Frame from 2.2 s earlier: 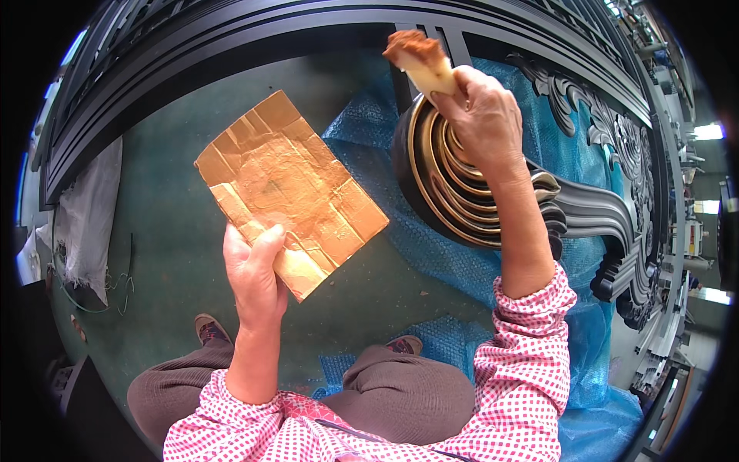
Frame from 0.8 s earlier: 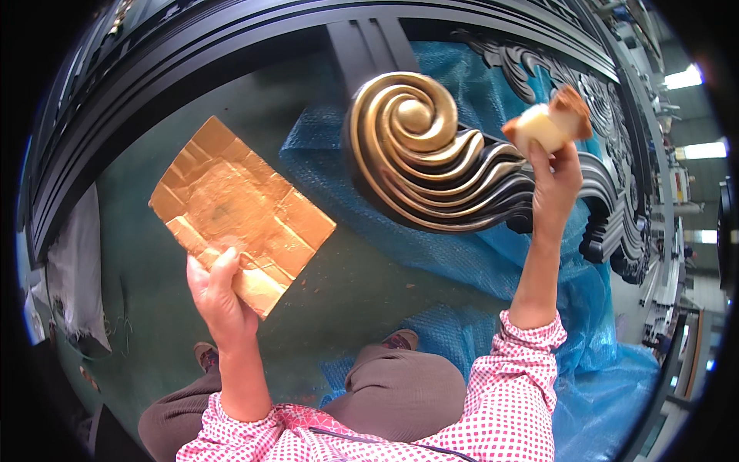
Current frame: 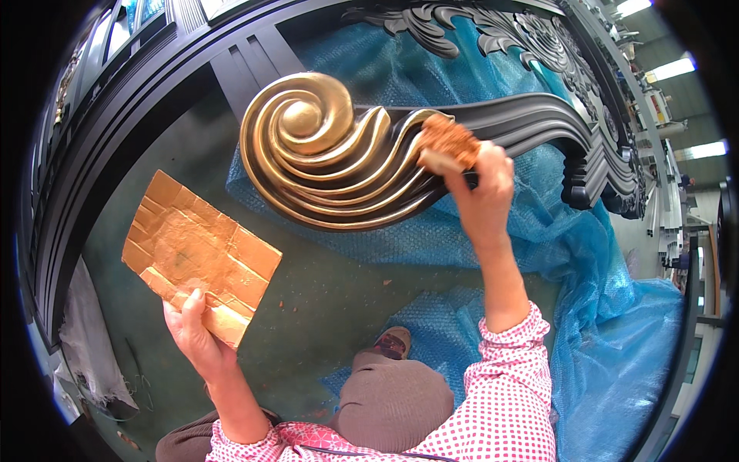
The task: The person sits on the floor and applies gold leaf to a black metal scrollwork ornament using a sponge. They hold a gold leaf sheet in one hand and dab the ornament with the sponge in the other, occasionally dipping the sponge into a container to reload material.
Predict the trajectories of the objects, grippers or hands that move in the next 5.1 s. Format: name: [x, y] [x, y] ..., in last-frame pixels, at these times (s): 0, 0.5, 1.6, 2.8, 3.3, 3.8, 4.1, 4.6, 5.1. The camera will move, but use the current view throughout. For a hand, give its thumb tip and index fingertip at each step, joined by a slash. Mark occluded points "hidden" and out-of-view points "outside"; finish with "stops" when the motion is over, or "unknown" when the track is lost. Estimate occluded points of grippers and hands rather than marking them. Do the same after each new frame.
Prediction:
gold-stained white sponge: [448, 147] [495, 133] [474, 142] [496, 151] [416, 189] [489, 169] [476, 161] [414, 227] [458, 204]
right hand: [448, 163]/[466, 152] [479, 151]/[498, 148] [463, 160]/[484, 153] [476, 173]/[493, 166] [419, 211]/[434, 196] [465, 187]/[484, 175] [465, 176]/[483, 165] [414, 223]/[427, 203] [445, 213]/[464, 196]

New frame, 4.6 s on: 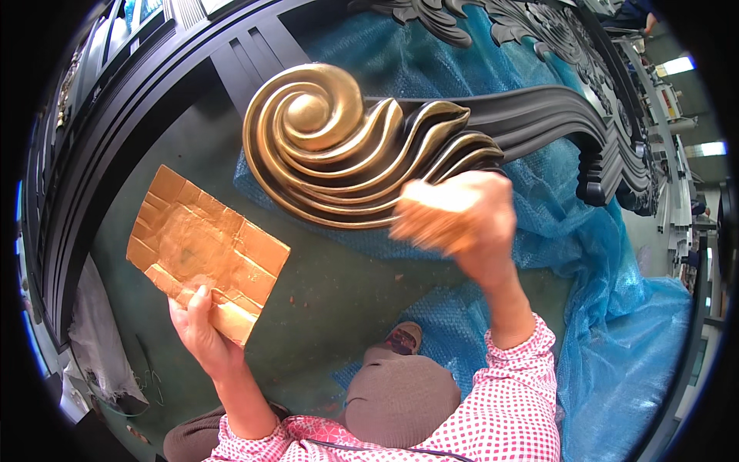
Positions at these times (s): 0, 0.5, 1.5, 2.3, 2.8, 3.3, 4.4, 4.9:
gold-stained white sponge: [434, 219] [478, 197] [542, 193] [534, 180] [526, 223] [527, 226] [522, 217] [520, 225]
right hand: [434, 215]/[448, 196] [465, 206]/[484, 189] [521, 200]/[539, 185] [516, 195]/[535, 181] [501, 222]/[517, 211] [501, 218]/[515, 209] [488, 207]/[516, 200] [488, 216]/[509, 208]

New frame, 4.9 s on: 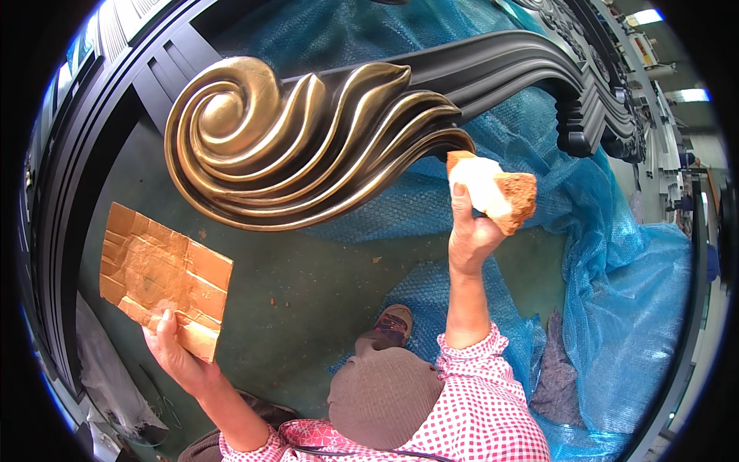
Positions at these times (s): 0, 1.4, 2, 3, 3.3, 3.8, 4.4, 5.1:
gold-stained white sponge: [492, 189] [487, 181] [470, 181] [471, 193] [444, 206] [428, 230] [442, 221] [449, 209]
right hand: [453, 185]/[477, 172] [452, 176]/[468, 166] [441, 179]/[459, 170] [431, 189]/[447, 176] [409, 205]/[436, 185] [391, 229]/[426, 212] [401, 226]/[433, 207] [409, 214]/[438, 195]

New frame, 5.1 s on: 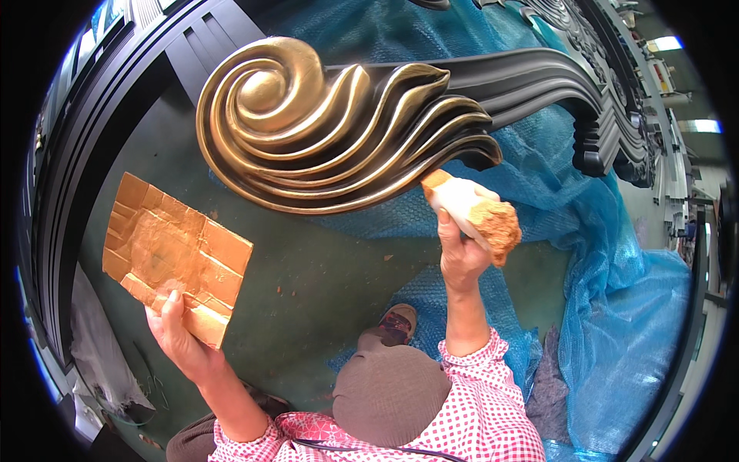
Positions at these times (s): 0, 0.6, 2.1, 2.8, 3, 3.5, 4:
gold-stained white sponge: [472, 213] [495, 196] [523, 153] [533, 164] [545, 184] [510, 176] [508, 192]
right hand: [433, 214]/[463, 198] [453, 197]/[479, 181] [499, 166]/[520, 153] [507, 171]/[531, 159] [516, 183]/[534, 173] [476, 175]/[499, 163] [466, 188]/[485, 178]

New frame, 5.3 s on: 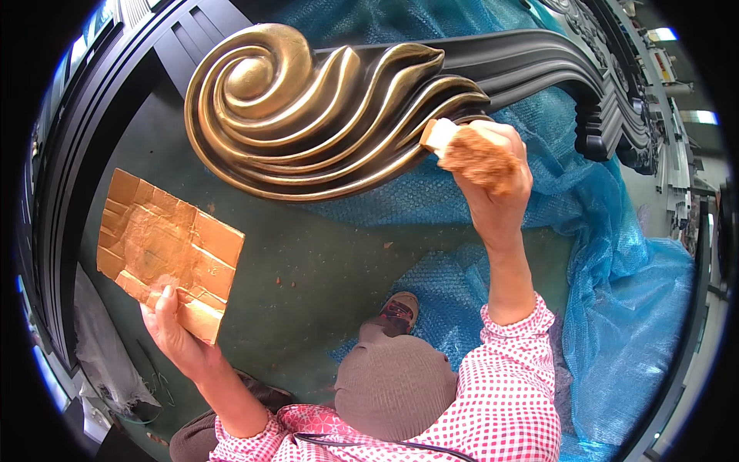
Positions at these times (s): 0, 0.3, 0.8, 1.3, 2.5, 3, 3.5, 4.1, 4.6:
gold-stained white sponge: [469, 152] [532, 127] [471, 105] [507, 79] [450, 104] [472, 78] [424, 143] [482, 57] [431, 68]
right hand: [463, 152]/[481, 127] [505, 133]/[523, 114] [467, 121]/[483, 97] [487, 102]/[507, 82] [447, 122]/[467, 93] [462, 109]/[474, 86] [437, 132]/[446, 103] [454, 83]/[466, 60] [431, 83]/[447, 60]

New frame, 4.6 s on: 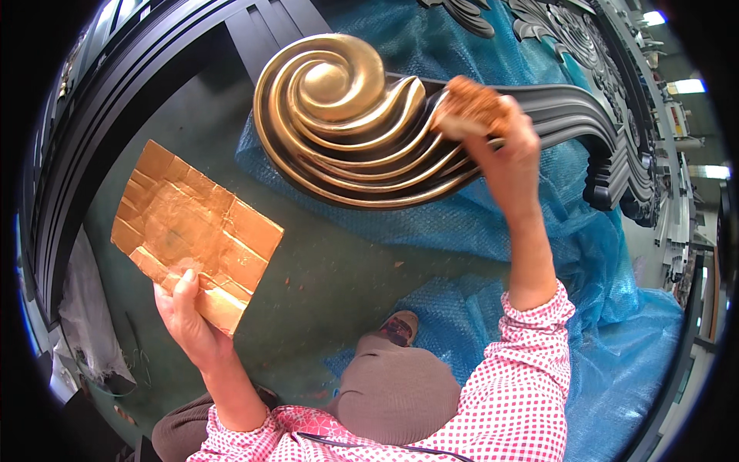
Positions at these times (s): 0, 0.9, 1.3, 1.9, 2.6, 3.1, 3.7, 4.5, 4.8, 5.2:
gold-stained white sponge: [470, 111] [449, 98] [458, 79] [515, 75] [540, 98] [533, 106] [548, 132] [524, 142] [573, 160] [549, 165]
right hand: [468, 124]/[485, 106] [458, 109]/[475, 93] [464, 96]/[485, 89] [489, 96]/[506, 89] [520, 112]/[528, 102] [520, 125]/[530, 109] [524, 140]/[538, 122] [513, 157]/[527, 137] [550, 166]/[561, 153] [523, 177]/[538, 157]

